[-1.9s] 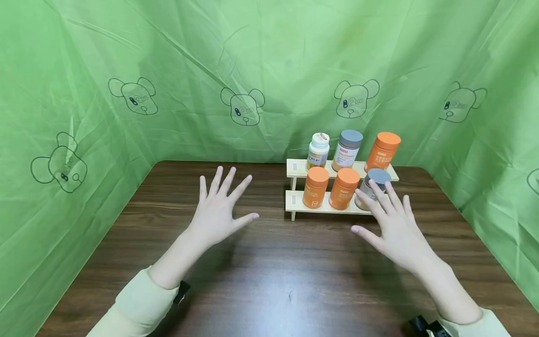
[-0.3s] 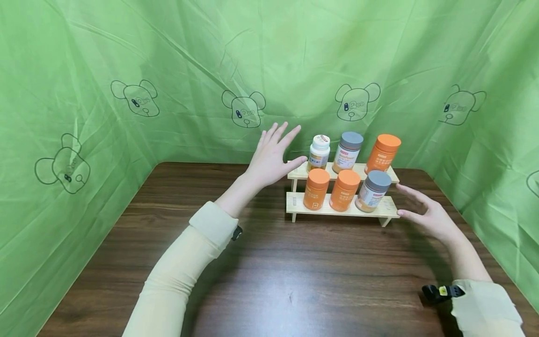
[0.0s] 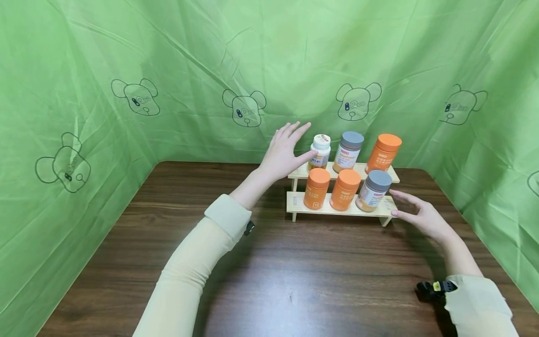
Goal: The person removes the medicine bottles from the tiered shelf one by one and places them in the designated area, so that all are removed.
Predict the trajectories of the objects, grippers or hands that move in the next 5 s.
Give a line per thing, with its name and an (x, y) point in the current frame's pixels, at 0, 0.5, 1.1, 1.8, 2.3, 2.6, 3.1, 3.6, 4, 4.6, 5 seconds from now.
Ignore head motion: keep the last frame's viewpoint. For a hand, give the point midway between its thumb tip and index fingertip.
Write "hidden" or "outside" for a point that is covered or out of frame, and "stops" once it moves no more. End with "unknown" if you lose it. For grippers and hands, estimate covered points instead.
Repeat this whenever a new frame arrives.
small white bottle with yellow label: (320, 152) (321, 151) (321, 151) (319, 152) (315, 153) (310, 152) (293, 148) (276, 147) (267, 154) (263, 167) (262, 169)
left hand: (314, 137) (322, 140) (322, 143) (321, 144) (316, 143) (310, 140) (291, 136) (273, 136) (264, 144) (258, 157) (257, 159)

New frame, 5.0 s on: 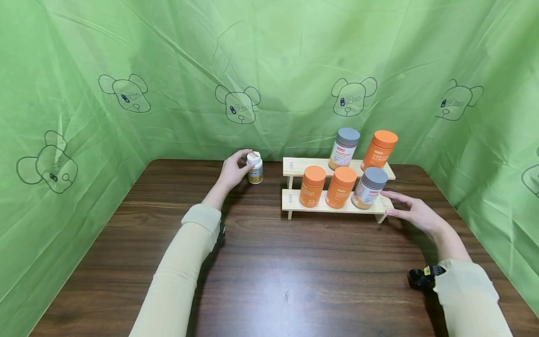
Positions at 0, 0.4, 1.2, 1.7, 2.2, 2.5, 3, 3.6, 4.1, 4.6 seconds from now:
left hand: (251, 157) (251, 156) (256, 145) (265, 138) (282, 129) (295, 125) (317, 121) (342, 126) (352, 133) (350, 136)

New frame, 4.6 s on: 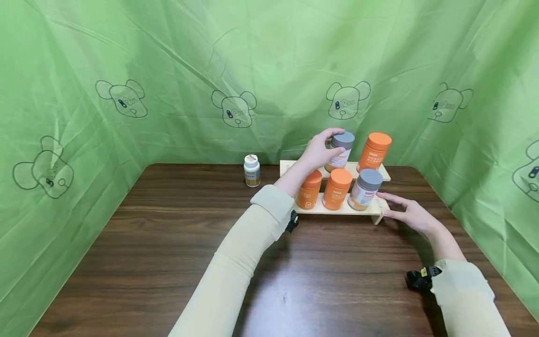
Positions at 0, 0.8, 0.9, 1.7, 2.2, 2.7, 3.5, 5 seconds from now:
gray-capped bottle with white label: (340, 152) (338, 152) (335, 151) (322, 145) (307, 140) (287, 142) (253, 148) (222, 159)
left hand: (345, 138) (342, 139) (341, 137) (327, 129) (311, 124) (289, 127) (253, 136) (216, 150)

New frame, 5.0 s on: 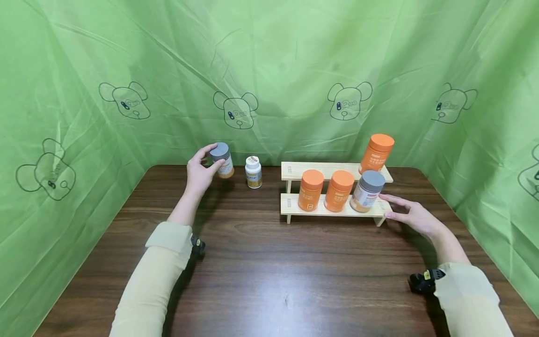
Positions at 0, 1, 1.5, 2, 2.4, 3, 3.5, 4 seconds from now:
gray-capped bottle with white label: (222, 160) (230, 171) stops
left hand: (217, 151) (226, 161) (226, 161) (226, 157) (229, 150) (243, 134) (261, 122) (286, 116)

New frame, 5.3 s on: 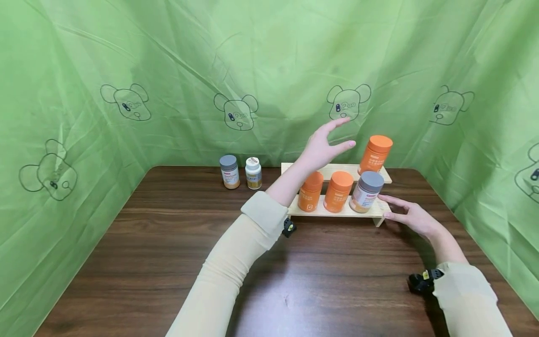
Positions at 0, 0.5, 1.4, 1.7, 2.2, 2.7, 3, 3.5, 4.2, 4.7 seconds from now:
orange bottle with orange cap: (376, 155) (376, 155) (375, 155) (377, 156) (375, 157) (369, 156) (365, 155) (358, 150) (350, 144) (332, 142)
left hand: (354, 128) (371, 137) (382, 144) (384, 146) (382, 148) (375, 148) (371, 145) (363, 139) (354, 132) (335, 128)

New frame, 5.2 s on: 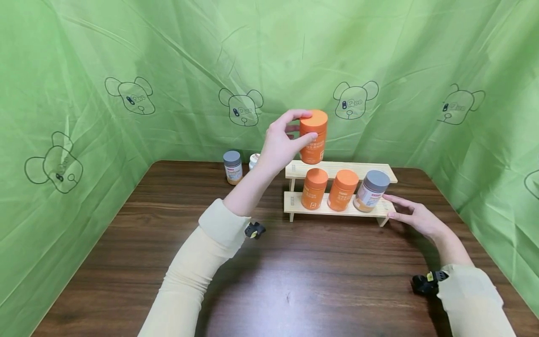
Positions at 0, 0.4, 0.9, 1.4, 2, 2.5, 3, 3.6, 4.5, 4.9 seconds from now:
orange bottle with orange cap: (313, 137) (291, 138) (266, 140) (243, 142) (219, 148) (210, 154) (207, 162) (211, 167) stops
left hand: (314, 123) (291, 125) (262, 128) (238, 133) (214, 137) (203, 145) (200, 153) (205, 159) (202, 156) (203, 152)

